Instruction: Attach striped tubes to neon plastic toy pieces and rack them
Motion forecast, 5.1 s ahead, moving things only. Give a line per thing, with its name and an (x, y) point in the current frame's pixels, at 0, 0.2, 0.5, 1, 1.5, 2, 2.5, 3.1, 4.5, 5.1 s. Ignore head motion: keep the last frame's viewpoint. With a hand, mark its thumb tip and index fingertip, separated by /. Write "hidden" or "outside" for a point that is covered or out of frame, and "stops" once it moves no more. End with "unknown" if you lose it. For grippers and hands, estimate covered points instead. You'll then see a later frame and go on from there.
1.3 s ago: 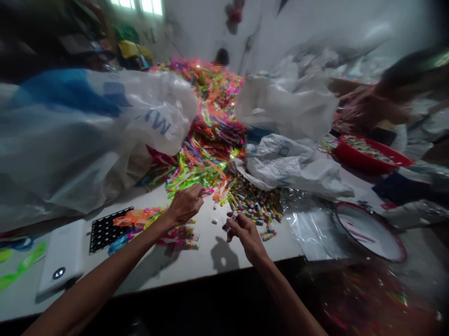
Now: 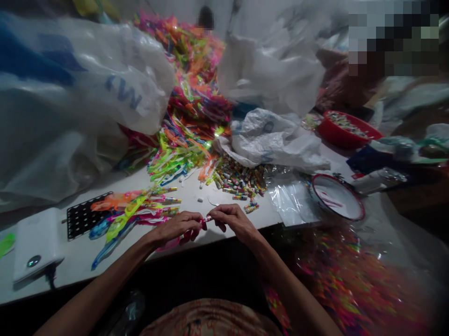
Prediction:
pink plastic toy piece: (179, 239) (181, 237) (179, 237) (108, 196) hidden hidden hidden hidden hidden hidden
striped tube: (209, 219) (210, 220) (205, 229) hidden hidden hidden hidden hidden hidden hidden
neon green plastic toy piece: hidden hidden hidden hidden (158, 160) (161, 186) (166, 225) (164, 231) (169, 220) (126, 184)
striped tube: hidden hidden hidden (249, 201) (221, 192) (210, 188) (203, 202) (202, 212) (201, 207) hidden
left hand: (202, 227)/(203, 234) (205, 222)/(201, 235) (207, 229)/(197, 242) (142, 186)/(136, 188) (173, 167)/(176, 166) (190, 183)/(194, 179) (199, 208)/(203, 214) (195, 219)/(199, 224) (196, 217)/(190, 225) (146, 186)/(145, 185)
right hand: (212, 211)/(209, 220) (210, 215)/(208, 223) (206, 225)/(205, 232) (256, 205)/(250, 205) (220, 197)/(220, 199) (212, 183)/(209, 185) (206, 202)/(202, 203) (205, 210)/(201, 210) (196, 210)/(200, 207) (239, 194)/(233, 192)

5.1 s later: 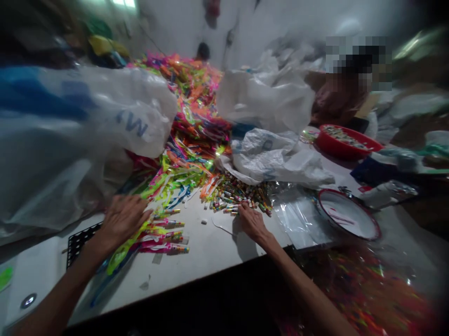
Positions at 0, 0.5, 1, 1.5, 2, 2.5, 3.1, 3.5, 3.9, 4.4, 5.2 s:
neon green plastic toy piece: (130, 213) (126, 210) (123, 207) (123, 207) (123, 207) (123, 207) (123, 207) hidden hidden hidden hidden
blue plastic toy piece: (179, 199) (178, 192) (193, 252) (191, 262) (189, 261) (188, 257) (181, 262) (113, 231) (84, 236) stops
striped tube: (243, 207) (234, 212) (219, 214) (215, 227) (213, 228) (213, 228) (213, 233) hidden hidden hidden hidden
neon yellow plastic toy piece: hidden hidden hidden hidden hidden hidden hidden hidden (158, 180) (161, 176) (173, 251)
striped tube: hidden hidden hidden hidden hidden hidden hidden (221, 196) (214, 192) (203, 207) (205, 217)
left hand: (149, 211)/(148, 209) (185, 188)/(184, 186) (211, 224)/(211, 235) (210, 234)/(212, 239) (210, 233)/(210, 244) (209, 235)/(210, 242) (206, 241)/(200, 253) (143, 218)/(141, 215) (170, 188)/(167, 186) (174, 178)/(171, 173) (201, 231)/(202, 230)
right hand: (244, 214)/(237, 212) (232, 215)/(231, 210) (219, 213)/(221, 206) (216, 219)/(218, 219) (213, 221)/(217, 220) (216, 220)/(220, 221) (207, 231)/(211, 232) (222, 201)/(217, 201) (217, 197)/(214, 197) (205, 206)/(205, 207) (206, 217)/(205, 215)

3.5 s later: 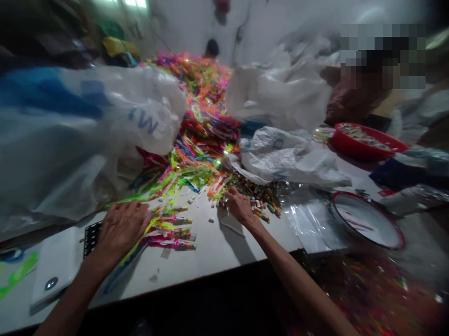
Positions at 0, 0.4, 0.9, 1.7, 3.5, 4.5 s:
blue plastic toy piece: (126, 224) (100, 228) stops
neon yellow plastic toy piece: hidden (167, 177) (170, 173) (181, 246) hidden hidden
striped tube: (229, 194) (222, 190) (212, 205) (214, 215) hidden hidden
striped tube: hidden hidden hidden hidden (226, 198) (214, 212)
left hand: (154, 213)/(151, 210) (179, 185)/(176, 183) (183, 175)/(179, 170) (209, 228)/(211, 227) unknown
right hand: (230, 200)/(224, 199) (225, 196)/(222, 195) (213, 204)/(213, 205) (215, 215)/(213, 213) (228, 204)/(224, 205) (217, 210)/(215, 211)

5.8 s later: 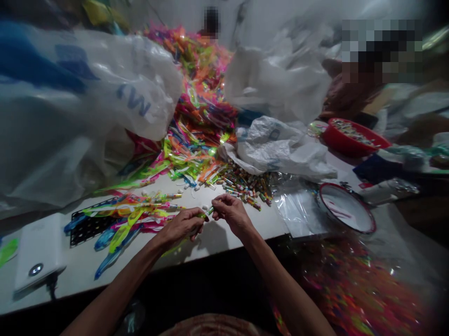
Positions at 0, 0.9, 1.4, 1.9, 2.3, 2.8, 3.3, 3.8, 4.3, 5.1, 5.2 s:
neon yellow-green plastic toy piece: (182, 236) (182, 233) (133, 197) hidden hidden hidden hidden hidden hidden hidden hidden
striped tube: (210, 210) (208, 211) (170, 195) hidden hidden hidden hidden hidden hidden hidden hidden
bright green plastic toy piece: hidden hidden hidden hidden (157, 191) (175, 230) (173, 226) (208, 235) (213, 239) (216, 241) (212, 245)
striped tube: hidden hidden hidden (212, 184) (211, 184) (206, 199) (200, 205) (259, 211) (314, 182) hidden hidden
left hand: (203, 222)/(206, 225) (206, 215)/(202, 226) (162, 193)/(156, 194) unknown
right hand: (213, 201)/(216, 202) (210, 202)/(217, 208) (207, 190)/(209, 190) (214, 189)/(212, 189) (211, 182)/(208, 184) (209, 195)/(205, 200) (206, 200)/(203, 205) (261, 210)/(256, 214) (318, 169)/(319, 172) (255, 198)/(253, 197) (248, 198)/(248, 201)

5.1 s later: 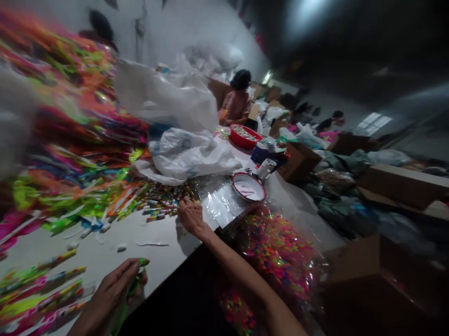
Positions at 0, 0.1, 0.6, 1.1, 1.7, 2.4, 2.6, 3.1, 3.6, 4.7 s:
bright green plastic toy piece: (132, 289) (125, 300) (112, 318) (99, 325) outside hidden hidden hidden hidden hidden
striped tube: (180, 205) (171, 214) (149, 247) (138, 256) (75, 261) hidden hidden hidden hidden hidden
pink plastic toy piece: hidden hidden outside outside outside (5, 227) (11, 265) (82, 268) (93, 269) outside
blue plastic toy piece: hidden hidden hidden hidden hidden hidden (14, 275) (57, 309) (36, 325) hidden
striped tube: hidden hidden hidden hidden hidden (149, 206) (146, 209) (113, 236) (108, 247) hidden
left hand: (144, 261)/(147, 263) (148, 259)/(150, 260) (144, 263)/(147, 267) (134, 260)/(139, 274) (68, 260)/(54, 272) (22, 223)/(35, 216) (57, 227)/(58, 229) (108, 249)/(112, 255) (107, 259)/(111, 263) outside/(20, 245)
right hand: (180, 210)/(179, 209) (170, 214)/(171, 217) (147, 239)/(152, 238) (137, 242)/(147, 243) (121, 235)/(127, 228) (150, 214)/(150, 215) (153, 214)/(148, 217) (119, 229)/(125, 227) (114, 241)/(115, 239) (156, 219)/(150, 219)

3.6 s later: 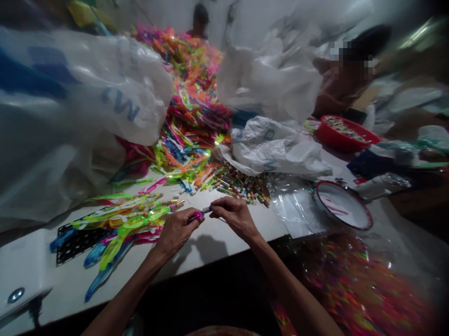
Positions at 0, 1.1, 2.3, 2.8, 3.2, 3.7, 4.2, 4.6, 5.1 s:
pink plastic toy piece: (191, 220) (150, 193) hidden hidden hidden hidden hidden hidden hidden
blue plastic toy piece: (175, 241) hidden (153, 220) stops
pink plastic toy piece: hidden hidden (186, 241) (139, 220) (143, 211) (148, 200) stops
striped tube: hidden (226, 193) (212, 218) (180, 209) (184, 209) hidden hidden hidden hidden
blue plastic toy piece: hidden hidden hidden hidden hidden (188, 196) (198, 240) (198, 239) (164, 233)
striped tube: hidden hidden hidden hidden (231, 199) (228, 203) (221, 217) (218, 220) (195, 216)
left hand: (202, 219)/(201, 222) (154, 202)/(163, 187) (208, 227)/(205, 239) (170, 212)/(166, 211) unknown
right hand: (212, 207)/(210, 206) (229, 201)/(224, 199) (210, 219)/(212, 216) (222, 204)/(223, 200) (233, 202)/(232, 203) (227, 204)/(228, 199) (225, 210)/(226, 207) (220, 212)/(223, 213) (202, 208)/(205, 210)

